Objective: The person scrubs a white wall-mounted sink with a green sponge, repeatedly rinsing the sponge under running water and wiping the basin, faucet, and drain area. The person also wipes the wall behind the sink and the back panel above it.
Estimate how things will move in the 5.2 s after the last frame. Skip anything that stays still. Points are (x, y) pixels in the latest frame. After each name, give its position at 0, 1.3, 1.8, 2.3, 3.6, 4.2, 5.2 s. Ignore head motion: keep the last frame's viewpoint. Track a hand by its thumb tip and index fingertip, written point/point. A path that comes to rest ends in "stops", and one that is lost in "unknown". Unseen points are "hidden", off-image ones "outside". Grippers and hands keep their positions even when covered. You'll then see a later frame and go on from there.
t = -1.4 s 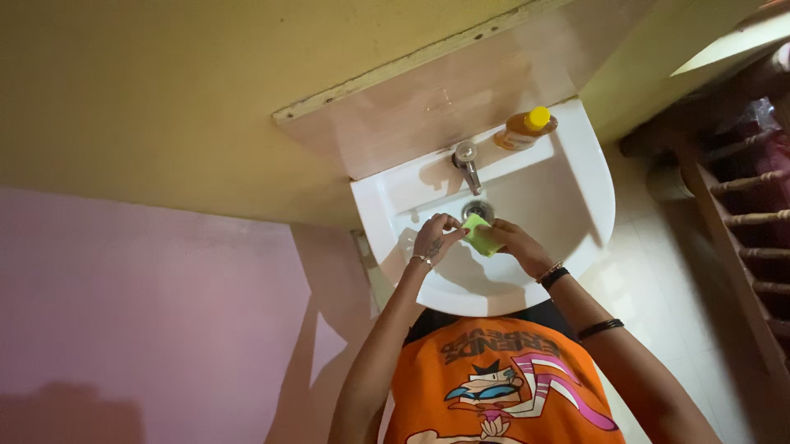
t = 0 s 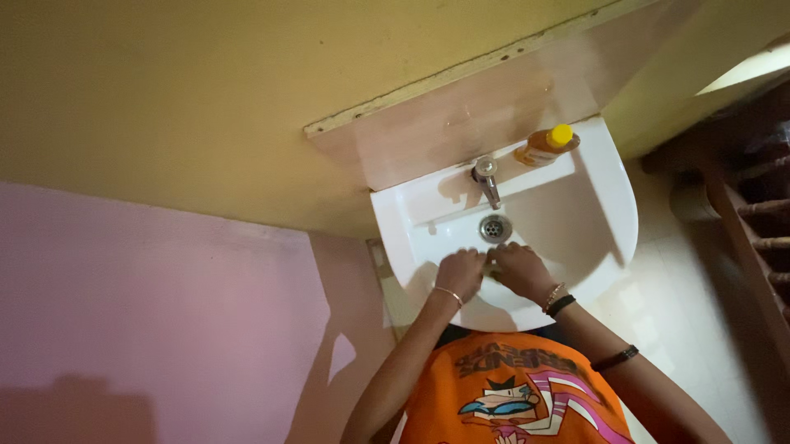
green sponge: (490, 264) (388, 230) (423, 310) (522, 294) (532, 310) (555, 289) (441, 339)
left hand: (480, 271)/(480, 264) (384, 251)/(384, 237) (425, 325)/(420, 315) (523, 301)/(519, 299) (512, 302)/(521, 301) (445, 307)/(448, 291) (408, 306)/(409, 296)
right hand: (487, 273)/(492, 264) (408, 236)/(394, 226) (439, 302)/(428, 296) (530, 288)/(527, 286) (530, 318)/(537, 306) (559, 312)/(563, 303) (453, 328)/(443, 334)

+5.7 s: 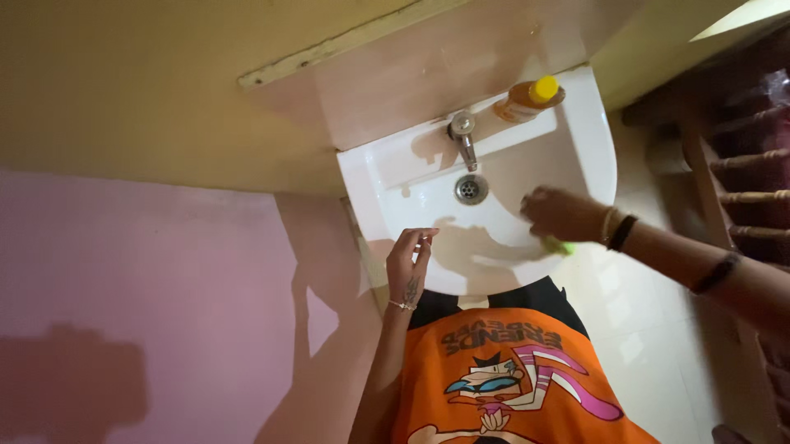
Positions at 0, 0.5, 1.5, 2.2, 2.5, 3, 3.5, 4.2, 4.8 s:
green sponge: (557, 243) (533, 219) (415, 209) (422, 183) (450, 194) (437, 215) (455, 224) (462, 183) (491, 230)
left hand: (427, 240)/(434, 230) (418, 229)/(425, 219) (357, 222)/(373, 219) (375, 223)/(380, 210) (399, 221)/(401, 212) (424, 213)/(422, 214) (438, 230)/(443, 229) (447, 196)/(451, 186) (482, 238)/(478, 237)
right hand: (534, 233)/(546, 228) (556, 215)/(543, 215) (424, 217)/(423, 216) (429, 191)/(431, 187) (459, 202)/(458, 197) (444, 216)/(447, 220) (473, 229)/(467, 226) (475, 187)/(472, 190) (498, 221)/(499, 221)

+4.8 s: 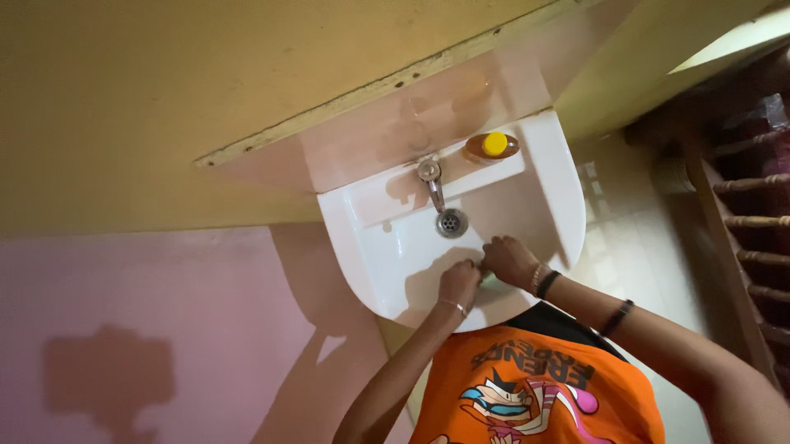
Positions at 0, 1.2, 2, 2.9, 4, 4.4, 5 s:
green sponge: (485, 274) (458, 228) (449, 221) (456, 203) (502, 210) (418, 213) (451, 215)
left hand: (476, 282)/(473, 280) (451, 240)/(453, 230) (434, 234)/(437, 229) (448, 219)/(450, 211) (490, 225)/(495, 214) (418, 239)/(415, 228) (446, 231)/(447, 225)
right hand: (491, 264)/(492, 264) (470, 230)/(465, 227) (457, 236)/(457, 235) (470, 215)/(463, 204) (510, 230)/(510, 222) (439, 235)/(426, 222) (463, 224)/(455, 214)

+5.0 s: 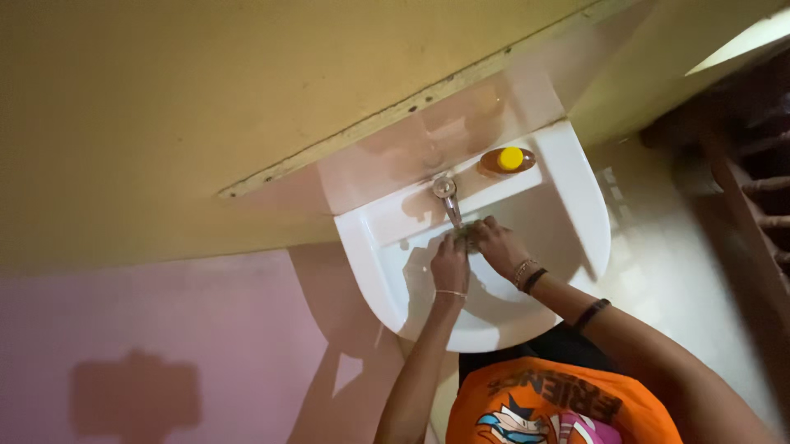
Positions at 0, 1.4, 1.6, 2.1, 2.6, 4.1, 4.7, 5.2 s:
green sponge: (467, 231) (391, 257) (406, 238) (469, 222) (421, 280) (471, 283) (509, 261) (510, 276)
left hand: (462, 247)/(463, 242) (392, 276)/(393, 265) (402, 246)/(401, 240) (462, 240)/(461, 232) (389, 298)/(383, 284) (370, 319)/(358, 310) (450, 288)/(442, 275) (491, 302)/(479, 280)
right hand: (479, 240)/(471, 230) (405, 273)/(403, 267) (417, 250)/(415, 245) (477, 234)/(474, 230) (438, 287)/(432, 280) (477, 274)/(475, 272) (530, 269)/(520, 253) (529, 279)/(519, 269)

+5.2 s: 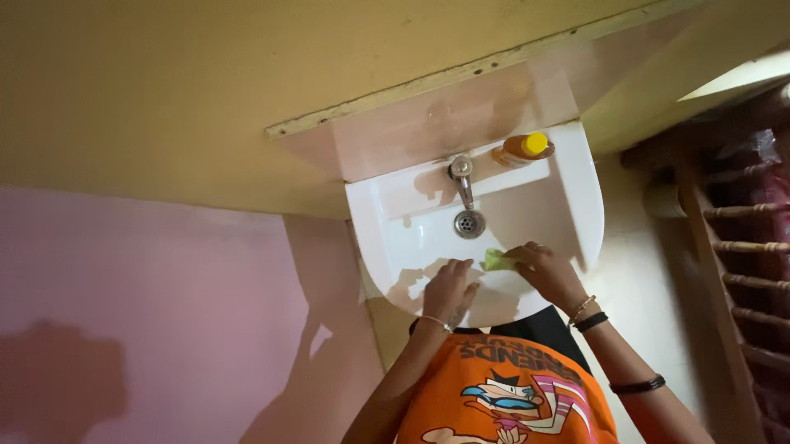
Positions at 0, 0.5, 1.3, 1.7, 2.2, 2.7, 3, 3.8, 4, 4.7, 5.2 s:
green sponge: (497, 260) (495, 261) (465, 279) (450, 272) (492, 237) (494, 232) (483, 242) (485, 268) (486, 269) stops
left hand: (476, 283)/(467, 261) (440, 275)/(440, 260) (448, 278)/(456, 275) (432, 282)/(438, 278) (487, 247)/(487, 244) (491, 241)/(489, 241) (474, 255)/(472, 248) (481, 284)/(484, 275) (483, 283)/(480, 278) (483, 287)/(479, 281) (480, 289)/(482, 280)
right hand: (516, 264)/(507, 255) (512, 267)/(504, 255) (479, 284)/(471, 275) (461, 279)/(456, 278) (511, 238)/(500, 240) (505, 235)/(500, 239) (498, 245)/(490, 243) (499, 271)/(493, 265) stops

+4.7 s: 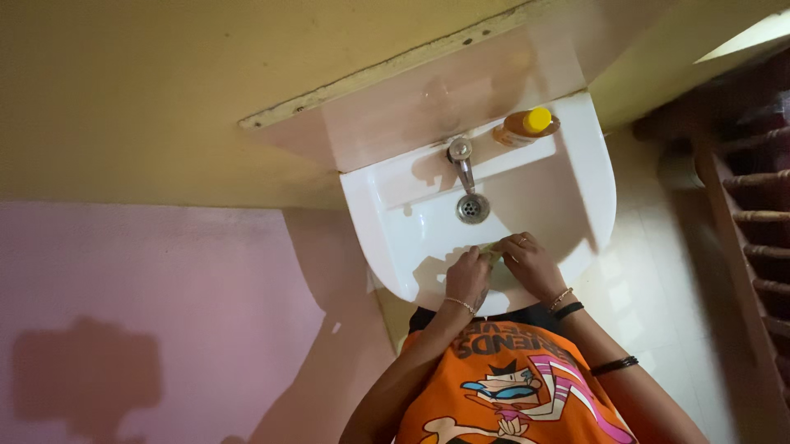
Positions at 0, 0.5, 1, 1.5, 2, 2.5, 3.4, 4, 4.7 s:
green sponge: (489, 253) (491, 254) (487, 254) (485, 256) (447, 258) (430, 268) (424, 263) (408, 208) (541, 163)
left hand: (489, 268)/(485, 261) (486, 269)/(487, 260) (480, 271)/(483, 261) (480, 269)/(478, 266) (440, 272)/(443, 262) (423, 281)/(426, 271) (419, 281)/(422, 273) (409, 228)/(408, 222) (523, 190)/(524, 183)
right hand: (503, 254)/(497, 247) (503, 255)/(498, 249) (498, 256)/(494, 249) (499, 257)/(493, 251) (464, 265)/(455, 255) (443, 272)/(437, 263) (441, 275)/(433, 266) (426, 228)/(419, 215) (543, 184)/(540, 169)

